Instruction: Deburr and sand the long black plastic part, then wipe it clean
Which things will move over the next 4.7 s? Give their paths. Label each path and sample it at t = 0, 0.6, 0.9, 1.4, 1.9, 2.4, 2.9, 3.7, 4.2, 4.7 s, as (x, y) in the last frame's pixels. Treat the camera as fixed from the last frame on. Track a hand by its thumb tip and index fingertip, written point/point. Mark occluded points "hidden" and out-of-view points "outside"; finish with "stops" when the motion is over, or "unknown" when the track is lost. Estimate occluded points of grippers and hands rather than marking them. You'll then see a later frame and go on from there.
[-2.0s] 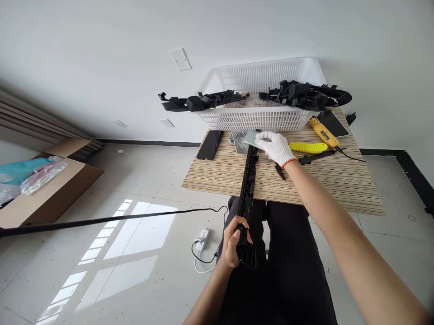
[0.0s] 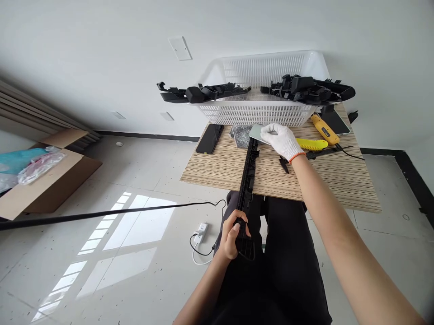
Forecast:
gray and white sanding sponge: (259, 134) (255, 138) (254, 143) (259, 130) (257, 143) (250, 156) (253, 144) (251, 153) (251, 145) (253, 145)
right hand: (259, 136)/(261, 137) (259, 137)/(259, 137) (258, 138)/(259, 139) (264, 122)/(261, 130) (254, 138)/(256, 134) (254, 145)/(250, 136) (254, 140)/(253, 131) (251, 143)/(247, 136) (252, 140)/(248, 131) (253, 137)/(252, 128)

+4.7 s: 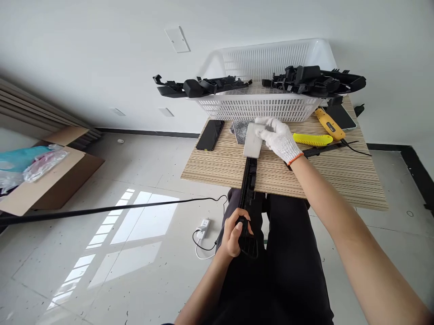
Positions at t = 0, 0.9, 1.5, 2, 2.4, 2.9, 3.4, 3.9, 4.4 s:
gray and white sanding sponge: (254, 141) (249, 153) (253, 144) (251, 152) (248, 153) (255, 138) (252, 143) (249, 146) (253, 143)
right hand: (254, 133)/(253, 124) (248, 144)/(248, 136) (253, 138)/(252, 130) (251, 141)/(250, 133) (249, 145)/(248, 135) (253, 137)/(254, 126) (252, 142)/(252, 130) (252, 144)/(251, 134) (254, 141)/(255, 131)

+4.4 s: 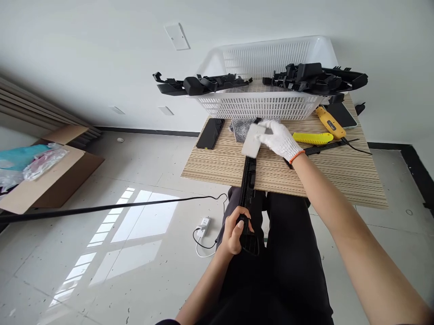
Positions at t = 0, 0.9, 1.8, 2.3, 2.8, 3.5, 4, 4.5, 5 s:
gray and white sanding sponge: (254, 141) (250, 142) (246, 153) (258, 148) (253, 135) (251, 143) (253, 137) (263, 150) (256, 142)
right hand: (255, 140)/(256, 130) (252, 141)/(253, 131) (251, 148)/(249, 136) (257, 140)/(249, 134) (257, 136)/(251, 121) (254, 141)/(250, 126) (254, 138)/(253, 119) (252, 133)/(253, 128) (254, 138)/(253, 126)

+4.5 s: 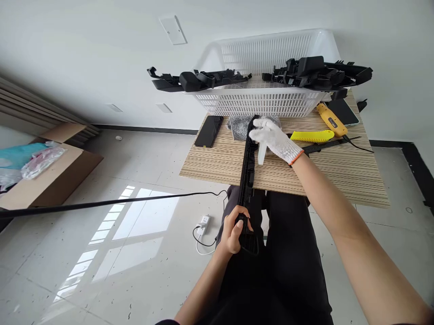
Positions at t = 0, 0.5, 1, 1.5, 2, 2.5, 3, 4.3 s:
gray and white sanding sponge: (262, 149) (255, 141) (250, 142) (248, 152) (248, 146) (249, 144) (251, 140) (251, 145)
right hand: (251, 131)/(253, 126) (253, 137)/(253, 123) (251, 135)/(249, 125) (247, 141)/(246, 133) (248, 137)/(248, 130) (249, 136)/(249, 130) (250, 133)/(249, 126) (249, 136)/(249, 130)

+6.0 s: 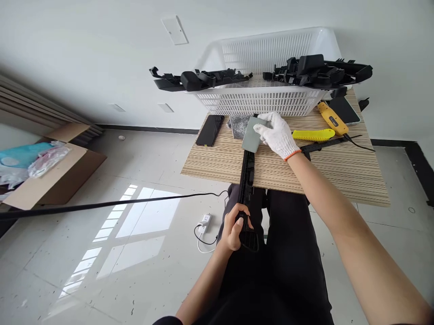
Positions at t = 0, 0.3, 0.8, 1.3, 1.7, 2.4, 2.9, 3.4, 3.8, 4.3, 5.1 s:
gray and white sanding sponge: (254, 135) (252, 138) (252, 135) (249, 137) (249, 149) (248, 142) (248, 137) (255, 129) (250, 129) (249, 139) (259, 132)
right hand: (252, 130)/(255, 124) (252, 132)/(254, 126) (253, 127)/(256, 123) (251, 130)/(250, 124) (248, 137)/(246, 130) (249, 132)/(248, 124) (249, 131)/(252, 122) (256, 121)/(257, 110) (252, 121)/(253, 121) (252, 139)/(257, 127) (264, 116)/(262, 121)

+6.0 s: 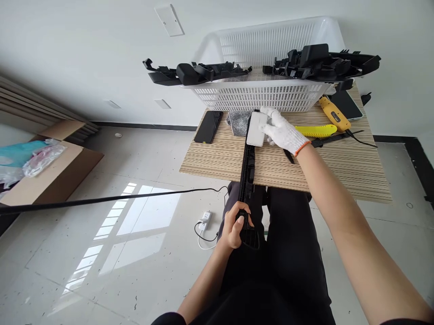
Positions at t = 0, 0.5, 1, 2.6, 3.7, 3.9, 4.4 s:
gray and white sanding sponge: (257, 129) (263, 120) (264, 118) (262, 122) (259, 121) (257, 129) (259, 130)
right hand: (261, 125)/(260, 107) (264, 121)/(263, 104) (267, 118)/(270, 99) (262, 119)/(264, 104) (262, 119)/(264, 103) (261, 125)/(259, 109) (261, 123)/(260, 108)

